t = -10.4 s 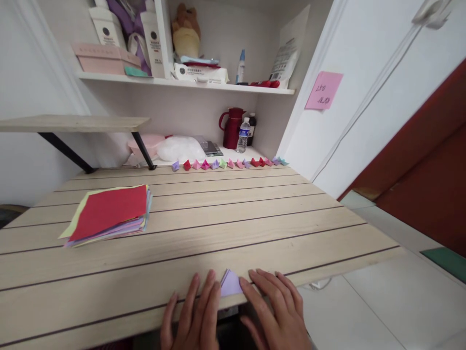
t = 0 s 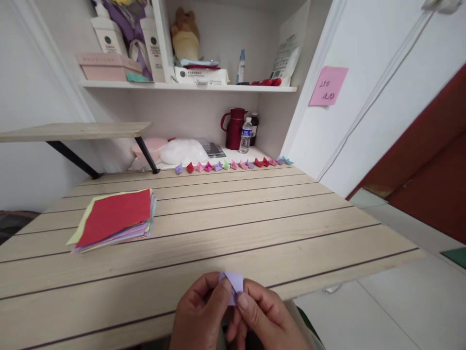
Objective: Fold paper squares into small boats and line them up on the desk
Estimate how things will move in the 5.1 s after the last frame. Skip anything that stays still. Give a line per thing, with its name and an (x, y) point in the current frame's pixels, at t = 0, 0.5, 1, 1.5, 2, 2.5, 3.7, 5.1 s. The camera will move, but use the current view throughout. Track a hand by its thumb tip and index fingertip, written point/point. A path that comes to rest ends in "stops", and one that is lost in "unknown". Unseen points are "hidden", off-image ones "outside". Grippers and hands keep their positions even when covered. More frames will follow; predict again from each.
folded lavender paper: (233, 286) (234, 287) (229, 282) (219, 201) (209, 195) (212, 197) (222, 194) (231, 189)
left hand: (236, 281)/(235, 292) (229, 279)/(230, 273) (224, 260)/(232, 288) (222, 188)/(224, 199) (208, 185)/(213, 196) (213, 188)/(216, 205) (223, 193)/(222, 201) (219, 198)/(217, 197)

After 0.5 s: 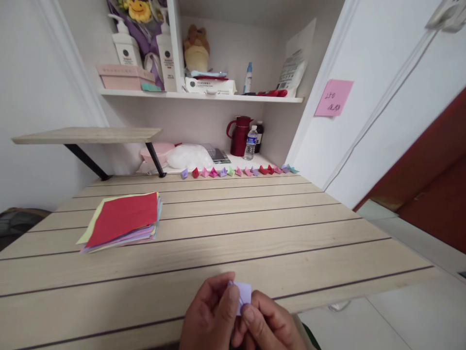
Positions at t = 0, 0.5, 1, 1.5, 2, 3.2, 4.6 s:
folded lavender paper: (241, 296) (236, 290) (226, 207) (215, 200) (219, 203) (228, 200) (237, 195)
left hand: (237, 287)/(236, 281) (232, 267)/(239, 296) (229, 195)/(231, 205) (215, 190)/(219, 202) (219, 193)/(222, 211) (230, 199)/(228, 207) (225, 204)/(222, 203)

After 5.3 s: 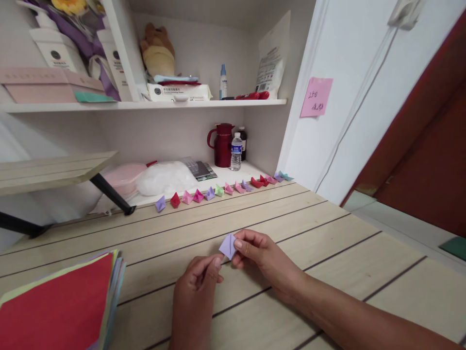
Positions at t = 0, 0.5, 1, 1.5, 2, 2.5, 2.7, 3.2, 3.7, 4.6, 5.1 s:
folded lavender paper: (228, 247) (224, 253) (220, 261) (229, 261) (224, 257) (222, 256) (225, 258) (227, 256) (232, 256) (229, 261) (225, 258)
left hand: (222, 258)/(223, 258) (214, 251)/(219, 268) (216, 252)/(208, 291) (223, 261)/(217, 300) (220, 259)/(221, 278) (220, 261)/(221, 278) (220, 262)/(221, 276) (220, 261)/(222, 276) (226, 265)/(207, 241) (224, 263)/(225, 251) (220, 263)/(224, 254)
right hand: (230, 241)/(230, 251) (233, 250)/(228, 258) (234, 256)/(220, 256) (226, 280)/(221, 235) (230, 272)/(226, 238) (229, 267)/(223, 249) (232, 263)/(229, 253) (232, 253)/(229, 244) (237, 252)/(233, 240) (235, 259)/(233, 248) (229, 261)/(224, 252)

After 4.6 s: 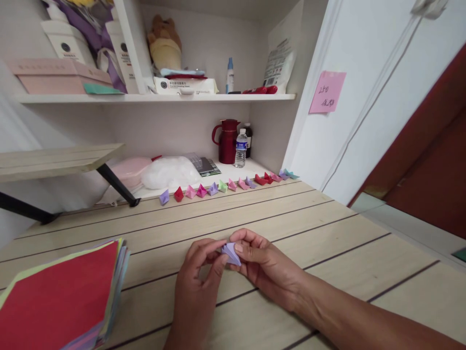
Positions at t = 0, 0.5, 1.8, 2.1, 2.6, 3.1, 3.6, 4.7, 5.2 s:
left hand: (225, 255)/(227, 244) (221, 254)/(225, 246) (232, 259)/(234, 262) (231, 259)/(230, 266) (229, 259)/(223, 262) (225, 259)/(223, 263) (228, 259)/(227, 263) (226, 260)/(225, 262) (228, 256)/(223, 258)
right hand: (236, 251)/(235, 241) (230, 253)/(225, 245) (241, 260)/(237, 260) (240, 260)/(234, 257) (235, 259)/(231, 256) (232, 261)/(227, 251) (238, 260)/(227, 258) (235, 262)/(225, 261) (239, 255)/(232, 254)

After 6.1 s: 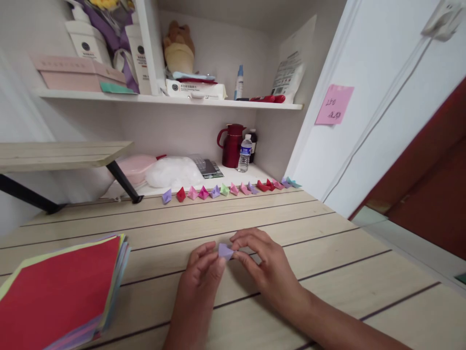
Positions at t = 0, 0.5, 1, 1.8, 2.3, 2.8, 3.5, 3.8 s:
folded lavender paper: (225, 252) (227, 254) (222, 253) (228, 265) (231, 268) (233, 272) stops
left hand: (224, 257)/(226, 256) (215, 253)/(220, 248) (221, 255)/(221, 248) (229, 270)/(232, 262) (224, 269)/(229, 271) (225, 267)/(225, 268) (235, 270)/(225, 250) (231, 271)/(230, 270)
right hand: (238, 251)/(233, 252) (239, 252)/(236, 254) (237, 257)/(230, 258) (235, 262)/(233, 263) (234, 264)/(232, 267) (234, 271)/(235, 271) stops

